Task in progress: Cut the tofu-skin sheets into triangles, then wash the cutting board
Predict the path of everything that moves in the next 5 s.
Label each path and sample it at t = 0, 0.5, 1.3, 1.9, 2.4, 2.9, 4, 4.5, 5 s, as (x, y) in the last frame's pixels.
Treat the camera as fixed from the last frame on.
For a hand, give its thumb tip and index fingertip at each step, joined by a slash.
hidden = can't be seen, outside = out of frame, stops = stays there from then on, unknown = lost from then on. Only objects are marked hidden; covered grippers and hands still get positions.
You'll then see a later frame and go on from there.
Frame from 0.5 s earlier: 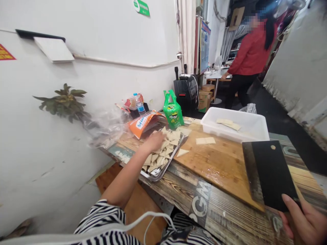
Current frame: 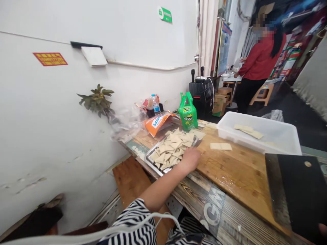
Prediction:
black cleaver: hidden hidden (251, 170) (249, 172) (250, 171) (250, 181) hidden hidden (285, 186)
tofu-skin triangle: (197, 151) (191, 137) hidden hidden hidden hidden hidden hidden hidden
tofu-skin strip: (221, 146) (221, 146) (229, 166) (227, 168) (230, 173) (228, 172) (231, 172) (192, 150) hidden
left hand: (199, 157)/(200, 157) (194, 146)/(195, 144) (228, 171)/(224, 167) (227, 171)/(224, 169) (226, 175)/(227, 175) (227, 175)/(225, 177) (229, 181)/(236, 169) (192, 155)/(194, 150) (202, 156)/(203, 148)

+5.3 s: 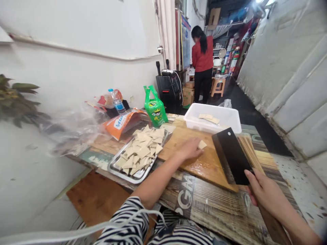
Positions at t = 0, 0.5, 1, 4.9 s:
black cleaver: (233, 157) (225, 157) (223, 156) hidden
tofu-skin square: (202, 145) (207, 154) (206, 155) hidden
left hand: (204, 150)/(202, 144) (207, 160)/(206, 161) (207, 159)/(205, 160) (207, 123)/(213, 120)
right hand: (243, 170)/(248, 182) (240, 168)/(241, 174) (238, 163)/(243, 168) unknown

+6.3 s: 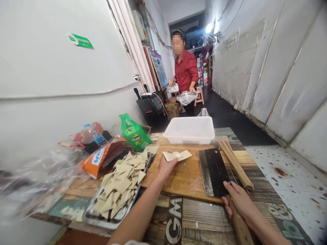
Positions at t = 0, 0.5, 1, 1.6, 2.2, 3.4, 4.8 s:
black cleaver: (215, 173) (215, 172) (221, 159) (209, 176) (209, 176) (198, 178) (215, 162)
tofu-skin strip: (170, 156) (171, 165) (195, 167) (191, 177) (191, 177) (183, 178) (171, 173)
left hand: (178, 160)/(173, 154) (167, 173)/(170, 167) (187, 173)/(189, 169) (186, 185)/(189, 179) (184, 187)/(188, 179) (181, 185)/(182, 182) (199, 175)/(198, 164)
right hand: (221, 181)/(224, 187) (221, 181)/(226, 188) (233, 175)/(238, 185) (225, 183)/(231, 189) (224, 182)/(231, 187) (214, 184)/(220, 189) (230, 172)/(235, 179)

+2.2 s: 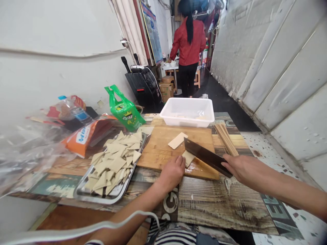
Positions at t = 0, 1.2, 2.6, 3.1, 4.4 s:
black cleaver: (207, 157) (197, 159) (215, 145) (219, 153) (215, 144)
tofu-skin strip: (188, 158) (180, 158) (169, 154) stops
tofu-skin square: hidden (194, 147) (196, 150) (200, 155) (202, 139)
left hand: (181, 166)/(185, 160) (179, 165)/(179, 162) (196, 156)/(196, 146) (198, 161)/(197, 160) (190, 146)/(187, 145)
right hand: (223, 163)/(227, 167) (213, 165)/(217, 169) (229, 154)/(232, 161) (235, 162)/(238, 167) (231, 153)/(234, 160)

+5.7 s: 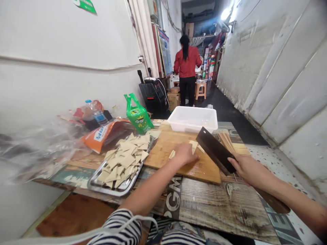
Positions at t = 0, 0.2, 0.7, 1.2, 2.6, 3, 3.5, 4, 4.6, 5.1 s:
black cleaver: (217, 151) (211, 152) (209, 157) (208, 154) (218, 167) (217, 169) (219, 152) (229, 150) (218, 167) (215, 169)
tofu-skin strip: (193, 146) (191, 148) (192, 157) (192, 157) (201, 165) (201, 166) (200, 162) (208, 156) stops
tofu-skin square: hidden hidden hidden hidden (193, 148) (193, 148) (193, 148) (198, 148) (199, 164) (197, 164)
left hand: (197, 156)/(191, 150) (192, 156)/(190, 154) (192, 165)/(193, 162) (192, 165)/(193, 162) (200, 173)/(200, 170) (200, 173)/(201, 170) (200, 170)/(200, 168) (197, 153)/(202, 148) (198, 171)/(198, 170) (197, 172)/(200, 169)
right hand: (228, 157)/(231, 165) (224, 158)/(226, 162) (222, 162)/(225, 164) (222, 157)/(225, 159) (234, 175)/(239, 180) (233, 176)/(240, 183) (238, 166)/(242, 169) (244, 164)/(248, 169) (234, 177)/(239, 185) (230, 177)/(235, 184)

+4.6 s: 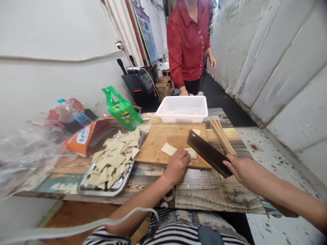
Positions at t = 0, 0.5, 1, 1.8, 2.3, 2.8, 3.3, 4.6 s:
black cleaver: (209, 154) (206, 156) (203, 155) (227, 129) (229, 131) (231, 133) (233, 134) (193, 144)
tofu-skin square: (191, 153) (189, 153) (190, 153) (184, 139) (181, 132) stops
stacked tofu-skin strips: hidden hidden hidden hidden hidden (197, 112) (170, 120) (164, 134)
right hand: (225, 161)/(229, 167) (221, 161)/(226, 167) (216, 159)/(220, 165) (236, 142)/(235, 152) unknown

